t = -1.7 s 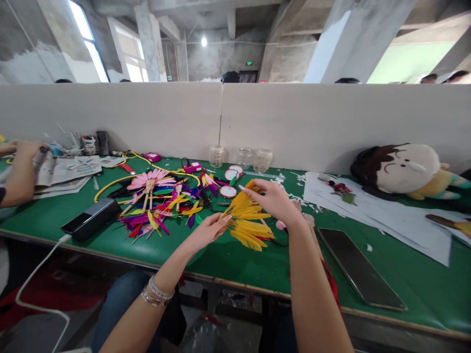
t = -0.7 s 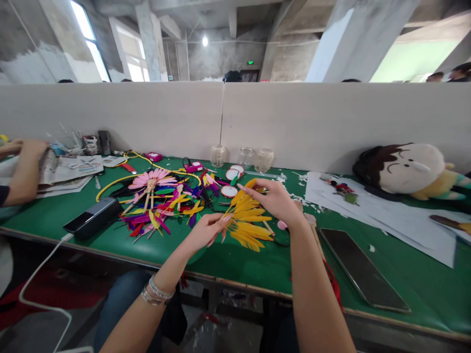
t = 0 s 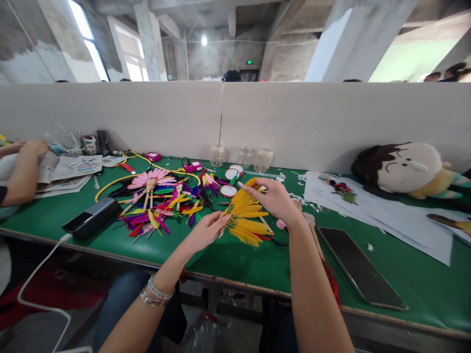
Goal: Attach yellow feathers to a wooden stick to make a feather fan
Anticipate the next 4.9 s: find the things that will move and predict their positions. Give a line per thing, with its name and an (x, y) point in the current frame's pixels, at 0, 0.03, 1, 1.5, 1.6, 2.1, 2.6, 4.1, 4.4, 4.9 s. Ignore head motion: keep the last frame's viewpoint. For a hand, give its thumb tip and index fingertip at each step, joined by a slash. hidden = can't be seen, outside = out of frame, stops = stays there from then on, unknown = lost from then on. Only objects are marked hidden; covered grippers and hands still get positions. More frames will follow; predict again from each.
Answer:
yellow feather fan with wooden handle: (240, 216) (240, 216) (209, 192) (202, 183) (201, 182) (203, 182) (205, 184) (229, 195) stops
pink hot glue gun: (280, 225) (280, 225) (280, 225) (279, 208) (279, 208) (294, 188) (317, 170) (253, 208) stops
left hand: (229, 216)/(225, 230) (229, 215)/(225, 229) (209, 205)/(211, 199) (207, 203)/(187, 180) (206, 204)/(188, 181) (206, 205)/(192, 187) (208, 204)/(194, 186) (222, 215)/(225, 210) stops
right hand: (245, 186)/(247, 194) (245, 186)/(246, 193) (298, 181)/(294, 191) (269, 214)/(272, 217) (270, 213)/(272, 216) (288, 195)/(292, 194) (298, 188)/(306, 189) (252, 220)/(259, 203) (252, 220)/(257, 205) (253, 221)/(256, 211)

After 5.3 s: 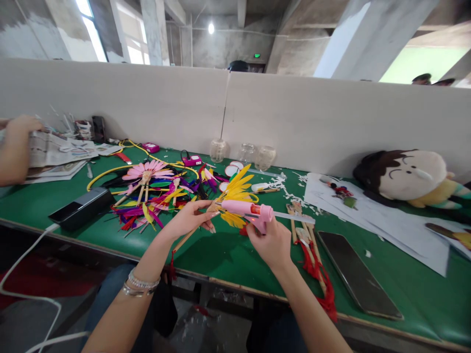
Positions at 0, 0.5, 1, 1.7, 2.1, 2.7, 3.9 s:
pink hot glue gun: (251, 211) (250, 211) (252, 211) (252, 211) (252, 210) (254, 208) (264, 203)
right hand: (253, 222)/(256, 214) (252, 222)/(255, 218) (253, 221)/(257, 215) (253, 221)/(258, 216) (251, 222)/(256, 214) (252, 221)/(259, 204) (248, 214)/(262, 207)

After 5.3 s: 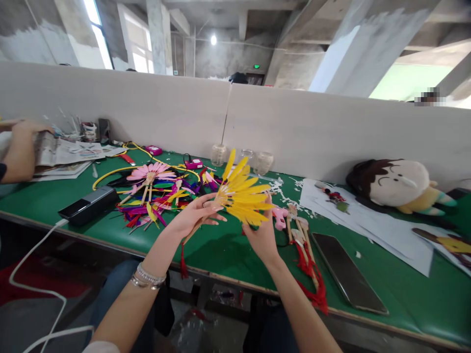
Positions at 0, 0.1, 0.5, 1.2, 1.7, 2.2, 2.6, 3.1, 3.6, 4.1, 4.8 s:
yellow feather fan with wooden handle: (233, 196) (235, 200) (174, 168) (211, 184) (229, 180) (231, 179) (225, 177) (221, 175) (221, 174) (224, 177) (221, 179)
single yellow feather: hidden hidden hidden hidden hidden hidden (185, 165) (190, 168) stops
left hand: (218, 207)/(220, 195) (218, 211)/(221, 195) (173, 181)/(175, 171) (214, 201)/(214, 193) (178, 200)/(173, 194) (172, 192)/(167, 195) (197, 173)/(196, 174) (205, 176)/(204, 174) (205, 175)/(202, 176) (209, 178)/(205, 179) (209, 179)/(203, 180)
right hand: (246, 217)/(256, 198) (242, 221)/(238, 210) (221, 238)/(223, 242) (206, 241)/(208, 243) (235, 218)/(233, 231) (238, 217)/(235, 230) (236, 220)/(232, 235) (233, 225)/(230, 241) (231, 226)/(229, 243) (224, 232)/(224, 243) (221, 236)/(224, 247)

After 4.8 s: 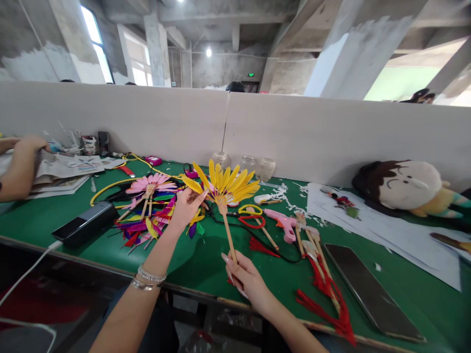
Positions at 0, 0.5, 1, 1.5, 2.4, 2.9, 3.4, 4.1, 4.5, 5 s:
yellow feather fan with wooden handle: (223, 191) (220, 193) (216, 190) (215, 190) (212, 193) (211, 191) (210, 192) (212, 192) (214, 192) (216, 196)
single yellow feather: (192, 184) (193, 183) (186, 185) (182, 189) (182, 185) (181, 186) (181, 187) (182, 186) (183, 186) (187, 190)
left hand: (210, 193)/(204, 193) (206, 192)/(205, 192) (203, 192)/(208, 193) (207, 189)/(218, 190) (205, 190)/(220, 193) (198, 193)/(195, 208) (204, 196)/(195, 214) (206, 194)/(203, 208) (207, 195)/(204, 208) (210, 199)/(206, 211)
right hand: (227, 257)/(230, 267) (225, 258)/(227, 270) (229, 254)/(228, 264) (226, 259)/(229, 269) (226, 260)/(229, 271) (228, 256)/(230, 266) (227, 258)/(230, 267) (227, 259)/(228, 267) (226, 262)/(229, 269) (223, 265)/(229, 275)

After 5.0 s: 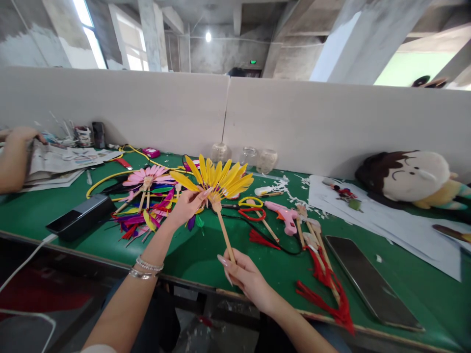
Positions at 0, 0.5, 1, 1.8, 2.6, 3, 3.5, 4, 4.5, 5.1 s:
yellow feather fan with wooden handle: (216, 187) (213, 187) (210, 187) (204, 190) (207, 212) (222, 219) (225, 223) (223, 226) (227, 227) (230, 229)
single yellow feather: (185, 181) (184, 181) (183, 183) (174, 183) (173, 198) (191, 201) (192, 206) (187, 210) (188, 212) (193, 214)
left hand: (209, 191)/(205, 203) (208, 191)/(201, 206) (209, 189)/(208, 205) (202, 183)/(220, 194) (208, 210)/(222, 224) (221, 215)/(235, 229) (222, 225)/(216, 243) (216, 230)/(209, 246) (219, 230)/(214, 243) (222, 232)/(215, 245)
right hand: (222, 259)/(228, 267) (220, 259)/(226, 268) (221, 250)/(225, 259) (220, 260)/(224, 272) (213, 286)/(214, 290) (228, 296)/(223, 297) (237, 303)/(230, 305) (237, 304)/(231, 308) (238, 308)/(233, 314) (233, 319)/(231, 321)

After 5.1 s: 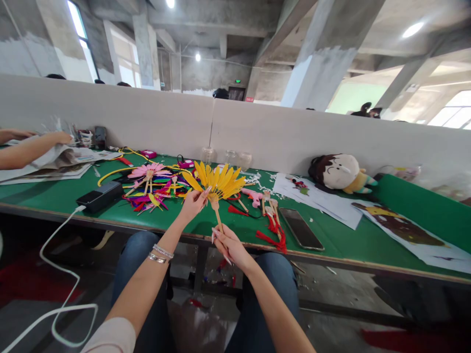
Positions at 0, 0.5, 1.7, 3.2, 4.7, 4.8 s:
yellow feather fan with wooden handle: (214, 188) (211, 186) (198, 176) (207, 175) (218, 180) (218, 180)
pink hot glue gun: (254, 196) (254, 196) (254, 196) (263, 185) (239, 186) (238, 186)
right hand: (215, 230)/(215, 236) (219, 226)/(219, 234) (228, 218)/(228, 215) (255, 190)/(257, 188) (238, 195)/(244, 192) (238, 195)/(244, 192)

